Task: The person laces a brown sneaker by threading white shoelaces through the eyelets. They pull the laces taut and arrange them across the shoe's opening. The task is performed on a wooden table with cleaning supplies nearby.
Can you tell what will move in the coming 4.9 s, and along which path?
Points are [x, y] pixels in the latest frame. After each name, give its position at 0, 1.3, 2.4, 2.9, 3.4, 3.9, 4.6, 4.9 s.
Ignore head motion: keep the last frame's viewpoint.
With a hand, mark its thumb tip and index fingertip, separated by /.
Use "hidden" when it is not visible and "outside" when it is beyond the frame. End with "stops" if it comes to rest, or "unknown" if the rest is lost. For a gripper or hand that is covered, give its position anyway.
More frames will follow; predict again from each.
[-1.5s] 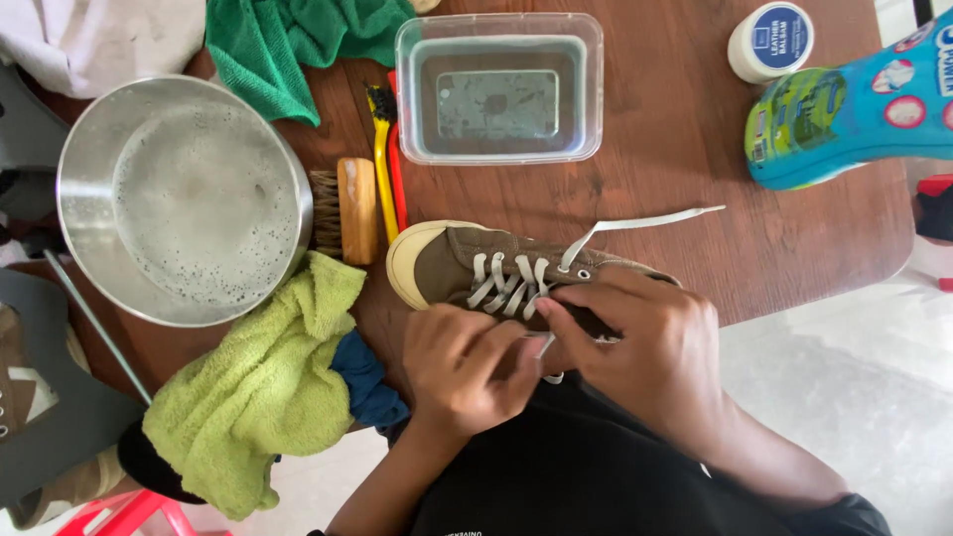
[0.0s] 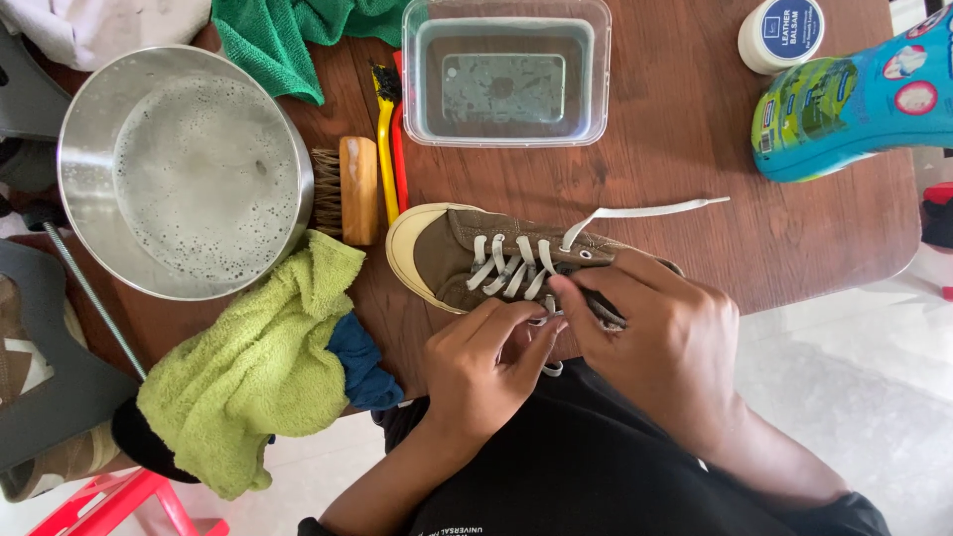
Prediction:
brown sneaker: [529, 268] [532, 267] [545, 269] [563, 269] [553, 273] [546, 274] [564, 276] [562, 272]
white shoelace: [539, 265] [537, 267] [553, 263] [570, 256] [564, 256] [561, 259] [568, 261] [564, 310]
left hand: [562, 320]/[544, 318] [548, 323]/[539, 328] [536, 283]/[548, 286] [540, 282]/[541, 282] [515, 275]/[536, 278] [539, 297]/[536, 278] [557, 300]/[551, 286] [557, 302]/[556, 285]
right hand: [560, 275]/[575, 281] [561, 277]/[568, 284] [588, 333]/[554, 327] [558, 358]/[585, 355] [551, 299]/[568, 325] [569, 315]/[572, 329] [569, 334]/[577, 344] [576, 360]/[577, 388]

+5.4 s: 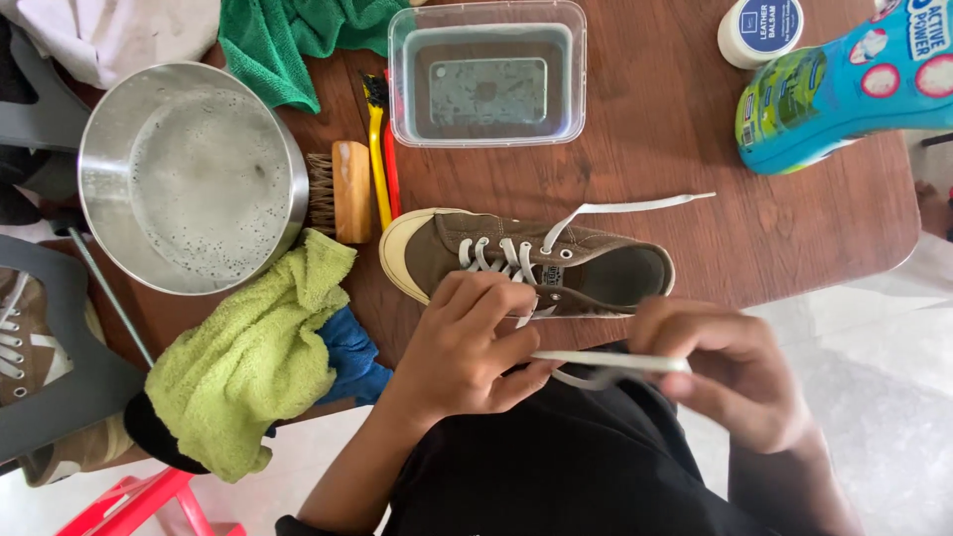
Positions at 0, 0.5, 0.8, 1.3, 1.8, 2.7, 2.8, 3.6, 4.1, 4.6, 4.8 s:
brown sneaker: [527, 265] [527, 265] [527, 265] [527, 265] [527, 265] [518, 259] [517, 258] [516, 245] stops
white shoelace: [526, 268] [525, 267] [520, 272] [511, 273] [509, 266] [507, 242] [506, 238] [537, 209] stops
left hand: [561, 359]/[524, 341] [521, 362]/[526, 347] [479, 387]/[517, 348] [527, 365]/[521, 375] [506, 373]/[484, 319] [459, 276]/[442, 262] [464, 269]/[466, 238] [541, 246]/[541, 246] [552, 240]/[546, 247] stops
right hand: [669, 383]/[667, 393] [638, 347]/[649, 332] [704, 316]/[696, 311] [581, 339]/[585, 318] [544, 333]/[551, 315] [562, 256]/[551, 224] [563, 255]/[540, 220] [577, 227]/[567, 218] stops

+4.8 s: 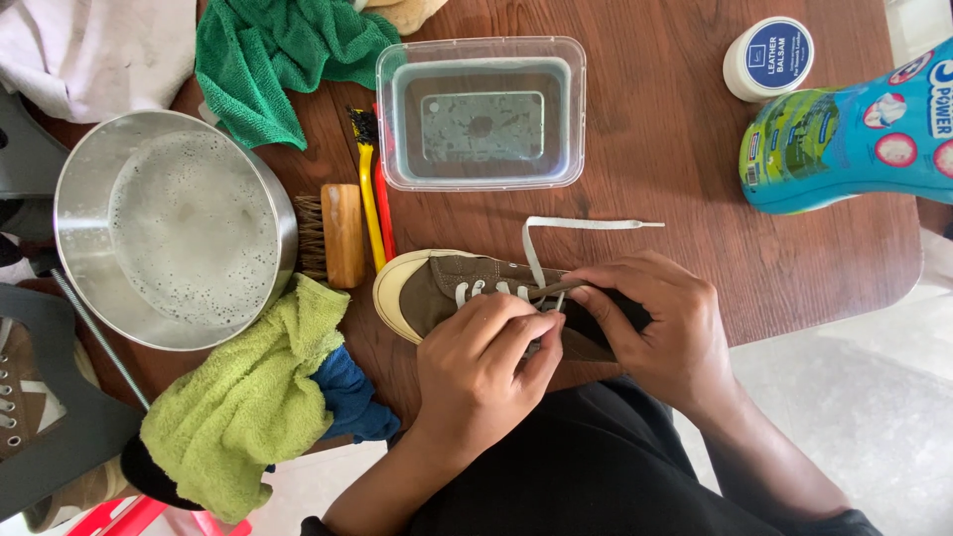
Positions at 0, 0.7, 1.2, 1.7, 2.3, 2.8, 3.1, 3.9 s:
brown sneaker: [515, 286] [515, 278] [513, 278] [513, 277] [517, 293] [517, 300] [518, 299] [517, 307]
left hand: [553, 311]/[546, 326] [559, 307]/[540, 334] [560, 309]/[544, 334] [560, 311]/[544, 334] [562, 306]/[554, 323] [550, 327]/[534, 315] [552, 325]/[540, 323] [536, 339]/[534, 341]
right hand: [580, 288]/[569, 278] [580, 286]/[569, 277] [580, 287]/[567, 276] [576, 289]/[567, 278] [578, 285]/[543, 280] [587, 264]/[577, 271] [567, 311]/[552, 305] [583, 298]/[553, 295]

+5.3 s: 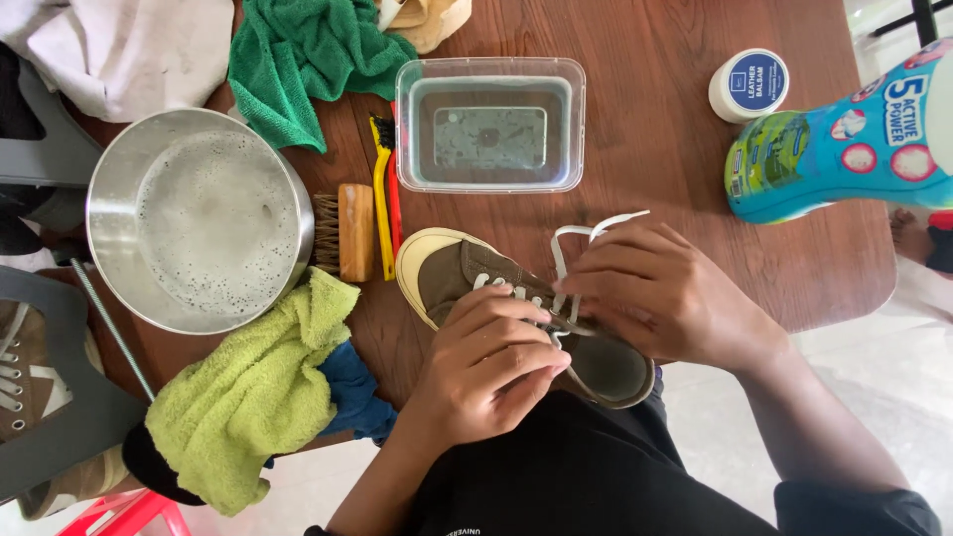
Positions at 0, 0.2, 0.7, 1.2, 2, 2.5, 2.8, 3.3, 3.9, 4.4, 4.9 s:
left hand: [560, 353]/[558, 361] [565, 361]/[558, 355] [572, 380]/[560, 361] [556, 362]/[554, 361] [551, 347]/[534, 347] [584, 382]/[550, 327] [569, 361]/[541, 336] [563, 339]/[547, 343] [552, 341]/[548, 335] [553, 336]/[553, 333] [556, 344]/[555, 336]
right hand: [579, 308]/[563, 286] [598, 301]/[586, 298] [605, 298]/[571, 270] [605, 301]/[581, 296] [622, 296]/[596, 275] [595, 293]/[614, 311] [636, 240]/[646, 270] [588, 305]/[590, 306] [605, 265]/[613, 296] [589, 320]/[574, 317] [582, 302]/[572, 307]

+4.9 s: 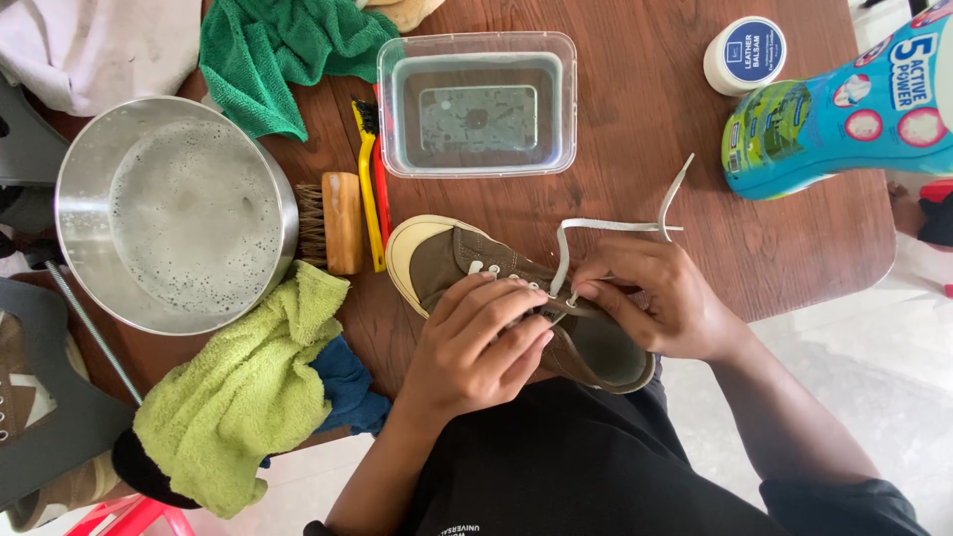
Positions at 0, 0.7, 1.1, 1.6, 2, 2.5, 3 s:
white shoelace: [554, 289] [551, 296] [553, 290] [551, 287] [549, 287] [553, 291] [534, 314]
left hand: [553, 332]/[551, 323] [564, 332]/[549, 319] [559, 318]/[547, 320] [560, 309]/[555, 315] [562, 314]/[559, 320] [535, 301]/[536, 296] [526, 324]/[552, 252]
right hand: [578, 287]/[568, 293] [582, 288]/[594, 302] [569, 271]/[604, 292] [585, 297]/[581, 297] [571, 298]/[584, 302] [581, 262]/[529, 204] [570, 395]/[557, 410]

